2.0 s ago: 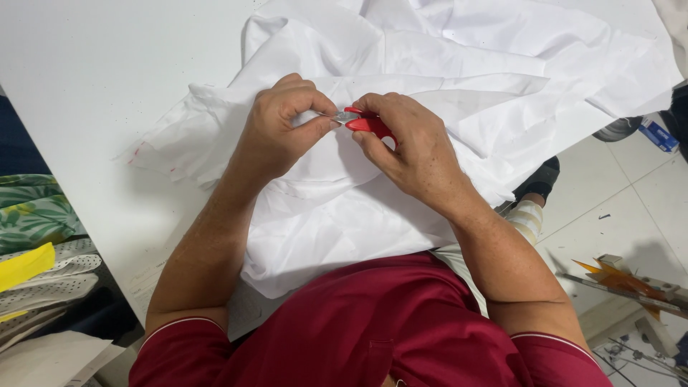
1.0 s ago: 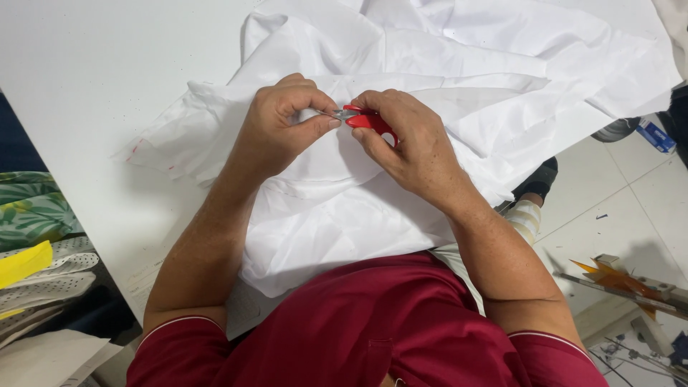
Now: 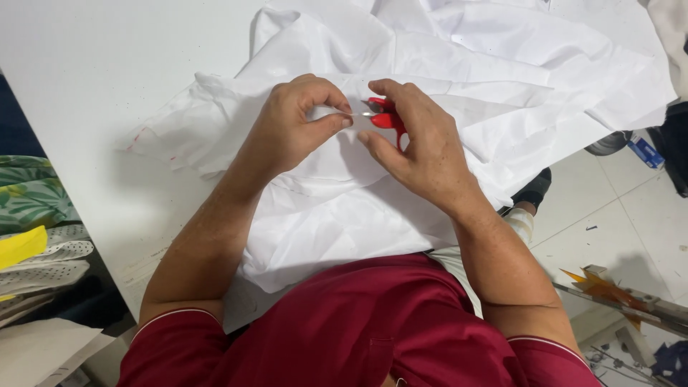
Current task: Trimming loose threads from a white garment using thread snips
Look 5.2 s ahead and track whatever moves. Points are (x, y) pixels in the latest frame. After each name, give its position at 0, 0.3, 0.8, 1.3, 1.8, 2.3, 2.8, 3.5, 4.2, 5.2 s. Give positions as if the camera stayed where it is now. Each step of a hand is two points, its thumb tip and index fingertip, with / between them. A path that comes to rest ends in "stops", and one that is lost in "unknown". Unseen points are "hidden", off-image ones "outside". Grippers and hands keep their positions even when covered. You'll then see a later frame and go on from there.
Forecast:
red thread snips: (385, 115) (399, 117) (387, 119) (373, 121) (375, 119) (374, 120) (373, 119) (373, 118) (390, 119) (476, 102)
left hand: (343, 120)/(350, 115) (338, 123)/(343, 117) (345, 117)/(347, 116) (348, 118)/(353, 120) (348, 121)/(352, 122) (349, 123)/(353, 123) (348, 122)/(353, 125) (347, 122)/(351, 126) (355, 120)/(354, 123) (265, 103)/(261, 104)
right hand: (364, 125)/(369, 95) (387, 119)/(382, 113) (377, 129)/(378, 95) (366, 127)/(362, 105) (368, 125)/(363, 102) (366, 125)/(361, 106) (364, 125)/(359, 106) (365, 123)/(359, 110) (372, 122)/(373, 120) (458, 101)/(462, 110)

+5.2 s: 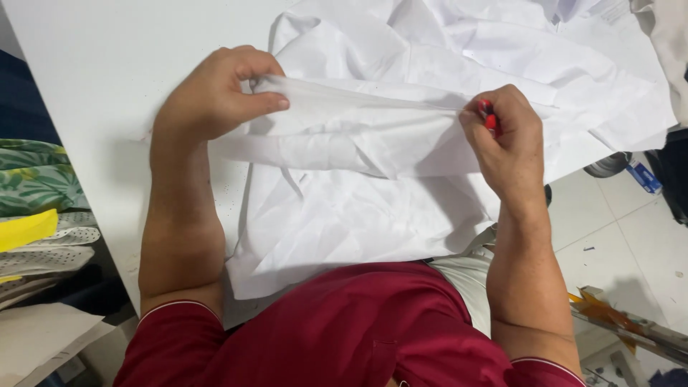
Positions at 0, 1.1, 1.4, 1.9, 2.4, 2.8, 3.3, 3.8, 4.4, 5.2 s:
red thread snips: (488, 117) (494, 99) (412, 83) (362, 67) (361, 68) (382, 69) (380, 80) (435, 58) (444, 186) (432, 155)
white garment: (414, 129) (400, 129) (420, 122) (435, 123) (433, 125) (431, 124) (417, 128) (403, 146) (402, 143) (432, 143)
left hand: (287, 105)/(282, 106) (266, 46)/(253, 65) (282, 57)/(263, 74) (286, 67)/(282, 79) (293, 70)/(283, 84) (290, 66)/(281, 82) (276, 40)/(275, 56) (349, 136)/(334, 50) (311, 101)/(327, 100) (375, 91)/(379, 95)
right hand: (471, 116)/(475, 125) (473, 105)/(475, 107) (406, 94)/(418, 26) (345, 80)/(343, 50) (344, 78)/(345, 56) (366, 76)/(363, 47) (351, 84)/(366, 55) (425, 67)/(440, 77) (431, 190)/(424, 179) (409, 157)/(414, 129)

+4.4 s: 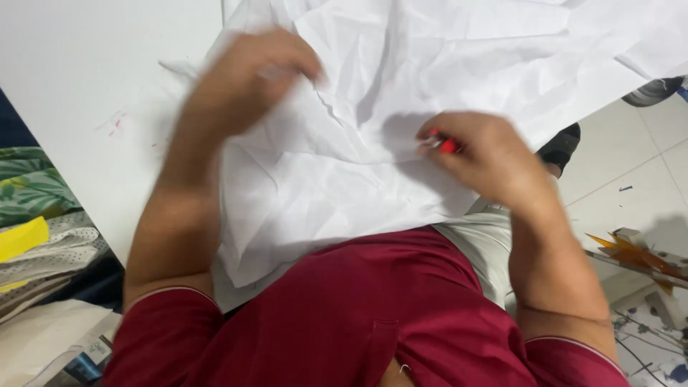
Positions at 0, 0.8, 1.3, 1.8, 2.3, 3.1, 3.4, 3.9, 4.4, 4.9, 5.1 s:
red thread snips: (444, 142) (427, 108) (431, 5) (350, 34) outside (620, 47) (641, 47) (425, 87) (316, 71) (331, 66) (333, 76)
white garment: (392, 97) (420, 91) (467, 60) (413, 68) (422, 88) (398, 97) (382, 102) (360, 96) (358, 87) (362, 87) (363, 87)
left hand: (284, 57)/(302, 54) (347, 32)/(353, 37) outside outside (209, 69)/(192, 35) (251, 94)/(249, 101) (233, 82)/(234, 89) (236, 94)/(239, 98) (261, 100)/(254, 100) (277, 115)/(268, 82) (264, 97)/(261, 100)
right hand: (430, 148)/(421, 137) (401, 113)/(404, 79) (397, 8)/outside (310, 39)/(301, 7) outside (586, 42)/(590, 38) (624, 26)/(633, 21) (403, 77)/(395, 44) (294, 89)/(286, 74) (305, 75)/(306, 79) (304, 82)/(308, 90)

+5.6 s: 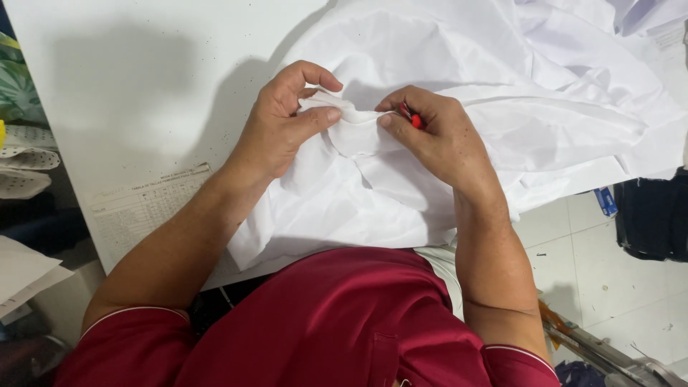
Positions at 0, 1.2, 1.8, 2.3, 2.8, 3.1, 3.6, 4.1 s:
red thread snips: (413, 117) (437, 126) (465, 120) (491, 113) (498, 108) (505, 109) (507, 110) (450, 128)
white garment: (441, 127) (467, 128) (469, 132) (470, 133) (463, 131) stops
left hand: (339, 112)/(335, 89) (375, 142)/(403, 85) (385, 105)/(386, 110) (373, 97)/(376, 100) (376, 109)/(380, 116) (374, 113)/(378, 119) (368, 111)/(374, 113) (370, 104)/(379, 114)
right hand: (386, 117)/(379, 115) (421, 130)/(413, 110) (446, 119)/(450, 81) (460, 107)/(459, 104) (466, 102)/(469, 110) (472, 103)/(477, 110) (481, 93)/(481, 89) (425, 118)/(429, 86)

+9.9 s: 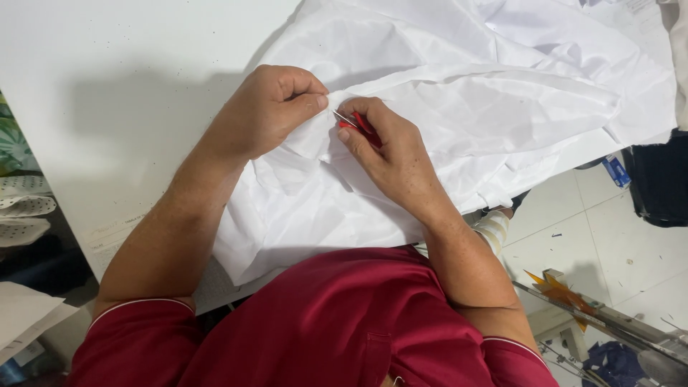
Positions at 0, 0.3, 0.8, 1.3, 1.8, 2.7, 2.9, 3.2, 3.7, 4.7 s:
red thread snips: (359, 125) (358, 124) (365, 125) (359, 122) (359, 122) (375, 123) (366, 122) (360, 123) (361, 122) (370, 125)
right hand: (343, 129)/(341, 121) (344, 130)/(342, 121) (353, 127)/(357, 108) (346, 129)/(344, 115) (346, 129)/(343, 116) (363, 122)/(362, 110) (354, 127)/(350, 116) (348, 129)/(345, 117) (347, 129)/(345, 118) (357, 125)/(360, 113)

